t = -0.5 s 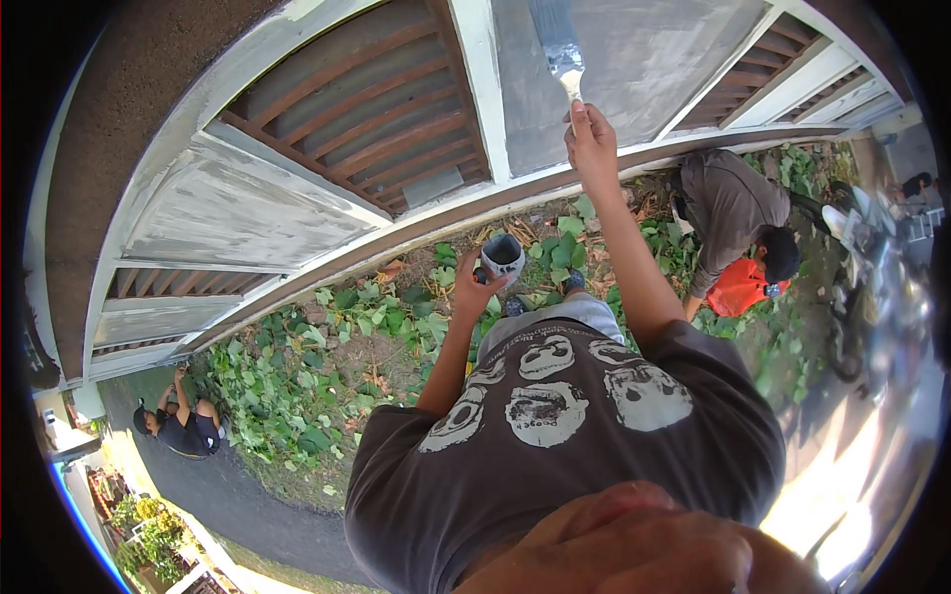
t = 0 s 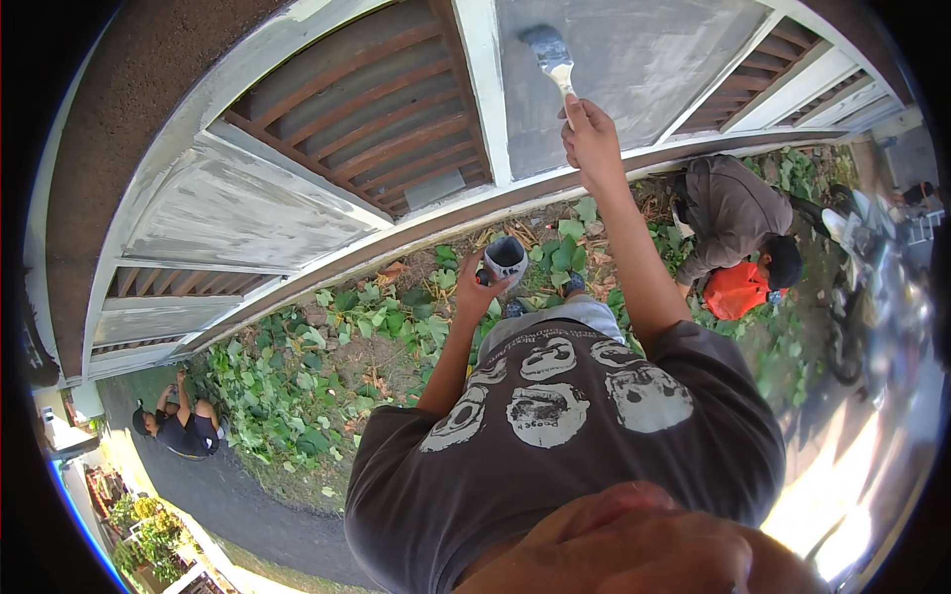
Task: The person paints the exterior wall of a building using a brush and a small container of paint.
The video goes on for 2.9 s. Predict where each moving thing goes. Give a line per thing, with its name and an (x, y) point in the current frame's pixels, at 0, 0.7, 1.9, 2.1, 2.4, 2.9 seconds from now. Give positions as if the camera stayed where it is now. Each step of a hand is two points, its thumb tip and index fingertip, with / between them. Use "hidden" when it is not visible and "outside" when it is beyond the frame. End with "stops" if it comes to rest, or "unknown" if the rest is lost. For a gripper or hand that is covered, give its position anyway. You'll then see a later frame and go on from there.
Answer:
white-handled paintbrush: (557, 67) (564, 62) (586, 164) (634, 103) (613, 74) (576, 59)
small cup of gray paint: (504, 260) (504, 260) (510, 249) (516, 248) (543, 239) (568, 245)
left hand: (510, 280)/(486, 248) (509, 282)/(487, 249) (515, 269)/(493, 238) (521, 266)/(498, 236) (546, 260)/(522, 229) (574, 267)/(550, 236)
right hand: (569, 95)/(560, 118) (573, 95)/(563, 115) (593, 183)/(585, 203) (648, 132)/(634, 162) (629, 99)/(618, 127) (598, 96)/(585, 123)

